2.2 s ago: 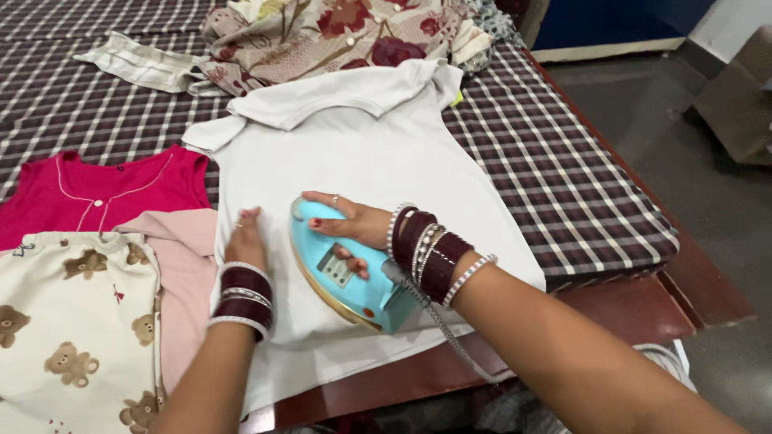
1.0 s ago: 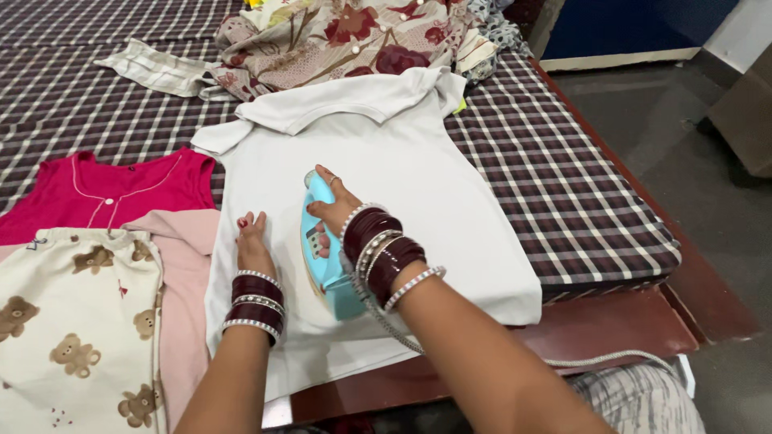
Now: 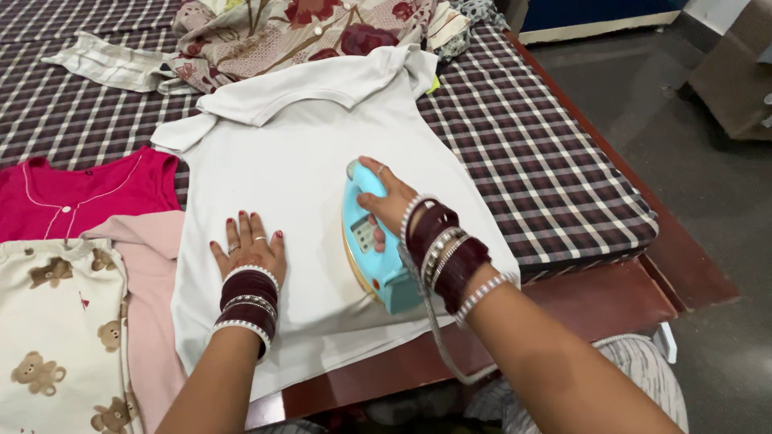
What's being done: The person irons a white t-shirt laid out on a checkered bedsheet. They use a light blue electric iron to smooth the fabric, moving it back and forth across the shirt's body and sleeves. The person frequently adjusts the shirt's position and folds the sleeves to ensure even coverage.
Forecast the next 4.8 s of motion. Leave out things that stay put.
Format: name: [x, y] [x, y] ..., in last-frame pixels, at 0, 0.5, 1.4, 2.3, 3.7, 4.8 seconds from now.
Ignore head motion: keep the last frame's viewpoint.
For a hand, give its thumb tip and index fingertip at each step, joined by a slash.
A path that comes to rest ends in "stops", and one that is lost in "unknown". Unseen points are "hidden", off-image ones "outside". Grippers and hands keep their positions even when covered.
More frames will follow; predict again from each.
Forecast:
light blue electric iron: [378, 241] [407, 237] [443, 202] [417, 213] stops
left hand: [276, 235]/[250, 214] [331, 215]/[316, 193] [369, 216]/[344, 187] [317, 220]/[295, 195] stops
right hand: [358, 199]/[363, 162] [393, 197]/[397, 157] [437, 167]/[438, 129] [388, 172]/[406, 136] [389, 172]/[394, 149] [391, 165]/[401, 145]

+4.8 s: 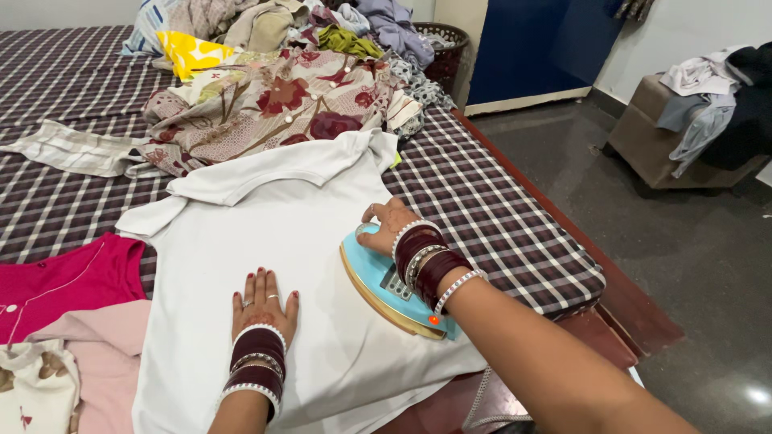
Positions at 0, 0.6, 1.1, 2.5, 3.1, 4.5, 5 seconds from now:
light blue electric iron: [394, 283] [389, 281] [393, 285] [360, 271] [310, 286] [225, 274] [209, 300]
left hand: [294, 293]/[268, 271] [291, 292]/[265, 270] [293, 291]/[266, 268] [295, 300]/[273, 273] [251, 313]/[237, 289] [149, 315]/[147, 320] [142, 317]/[140, 332]
right hand: [360, 241]/[369, 220] [356, 241]/[367, 219] [356, 246]/[377, 222] [337, 245]/[336, 208] [278, 249]/[289, 212] [178, 238]/[190, 206] [161, 266]/[181, 230]

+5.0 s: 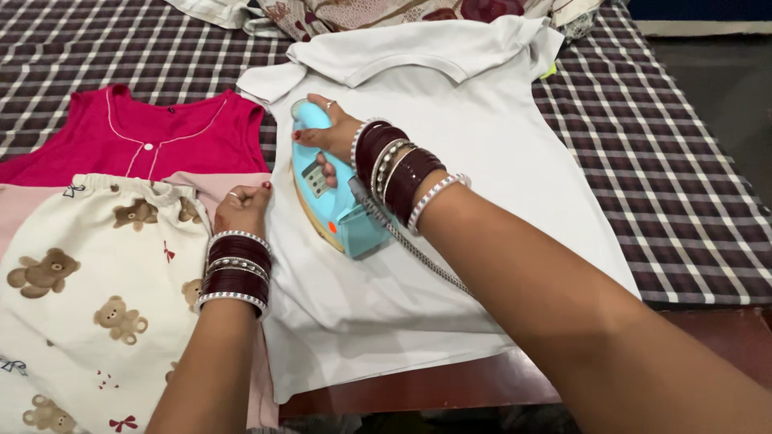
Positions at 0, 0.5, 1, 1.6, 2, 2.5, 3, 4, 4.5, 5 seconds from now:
light blue electric iron: [334, 184] [334, 186] [337, 213] [414, 265] [419, 218] [466, 232] [493, 249] [533, 201] [571, 217] [562, 192]
left hand: [268, 186]/[264, 200] [274, 186]/[267, 198] [279, 192]/[270, 187] [320, 173]/[318, 159] [341, 187]/[345, 164] [378, 204]/[364, 175] [394, 205]/[375, 175] [439, 204]/[420, 170] [458, 203]/[426, 165] [462, 212]/[430, 172]
right hand: [297, 136]/[314, 102] [297, 140]/[311, 103] [307, 160]/[343, 123] [393, 214]/[412, 166] [397, 166]/[411, 128] [454, 182]/[464, 141] [480, 203]/[492, 158] [531, 157]/[539, 110] [575, 174]/[589, 126] [567, 147]/[583, 106]

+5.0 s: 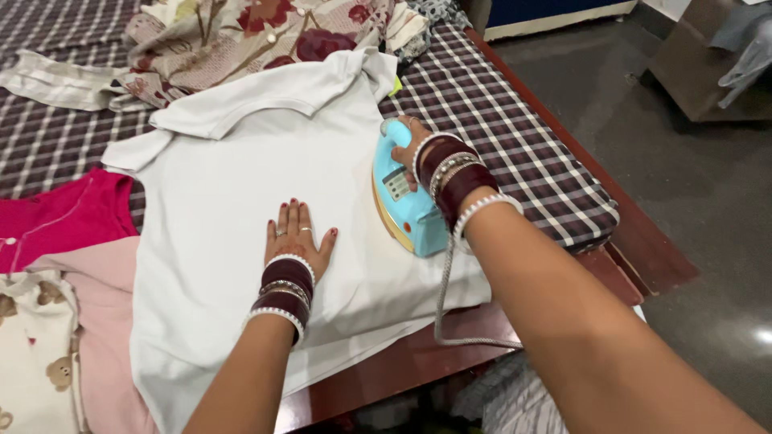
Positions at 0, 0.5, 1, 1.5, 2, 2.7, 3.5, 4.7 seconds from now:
light blue electric iron: [407, 193] [405, 176] [408, 189] [328, 194] [295, 181] [282, 214] [225, 201] [248, 256]
left hand: [333, 230]/[300, 202] [349, 211]/[320, 185] [326, 223]/[306, 194] [255, 227]/[227, 204] [253, 229]/[230, 208] [164, 234]/[126, 218] [135, 232]/[131, 210] [161, 233]/[175, 215]
right hand: [393, 155]/[402, 120] [388, 142]/[392, 110] [387, 162]/[383, 124] [294, 166]/[290, 132] [259, 145]/[270, 115] [245, 191]/[240, 154] [191, 182]/[177, 140] [214, 224]/[215, 178]

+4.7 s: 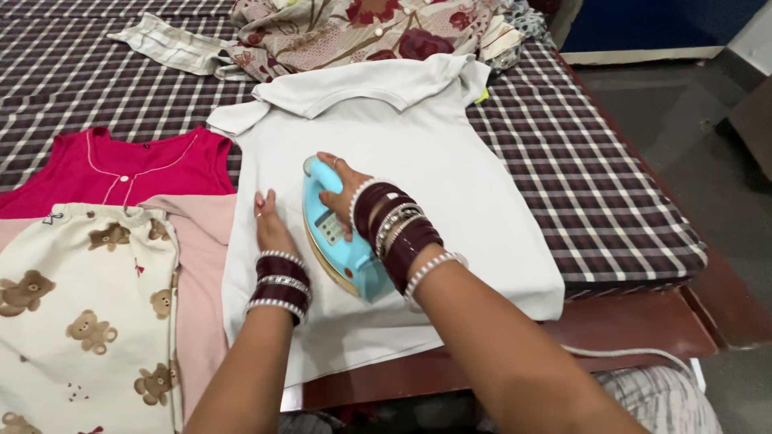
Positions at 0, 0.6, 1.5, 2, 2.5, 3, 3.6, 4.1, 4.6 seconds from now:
light blue electric iron: [341, 231] [397, 224] [456, 218] [478, 197] [503, 193] [533, 194] [570, 155] [576, 163] [576, 163]
white t-shirt: [379, 212] [379, 212] [379, 212] [379, 212] [379, 212] [379, 212] [379, 212] [379, 212] [365, 202]
left hand: [261, 197]/[269, 183] [315, 211]/[302, 196] [377, 214]/[359, 188] [392, 213]/[373, 185] [413, 209]/[392, 180] [421, 206]/[396, 177] [421, 202]/[395, 173] [318, 196]/[303, 177] [264, 201]/[264, 182]
right hand: [319, 197]/[323, 154] [375, 187]/[380, 147] [438, 191]/[440, 149] [463, 166]/[469, 129] [488, 158]/[494, 123] [522, 164]/[528, 124] [526, 191]/[498, 158] [475, 187]/[475, 152] [456, 155]/[450, 137]

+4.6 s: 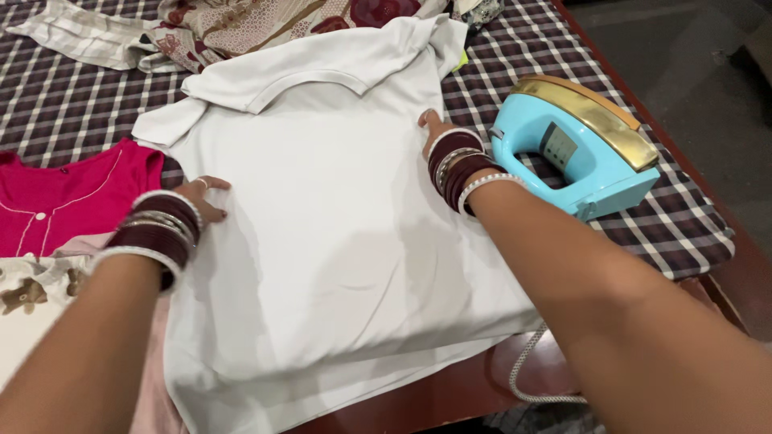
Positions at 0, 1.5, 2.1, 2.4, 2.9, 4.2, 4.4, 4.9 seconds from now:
light blue electric iron: [574, 147] [574, 147] [574, 147] [574, 147] [565, 147] [355, 248] [328, 207] [349, 242]
left hand: [224, 213]/[225, 190] [338, 230]/[302, 192] [432, 266]/[411, 212] [443, 278]/[433, 224] [349, 221]/[322, 190] [241, 197]/[248, 189] [244, 200]/[242, 178] [259, 199]/[259, 186]
right hand: [438, 143]/[430, 121] [439, 207]/[461, 174] [510, 228]/[492, 196] [431, 227]/[427, 192] [498, 171]/[498, 139] [324, 193]/[319, 156] [295, 147]/[298, 120] [325, 181]/[334, 147]

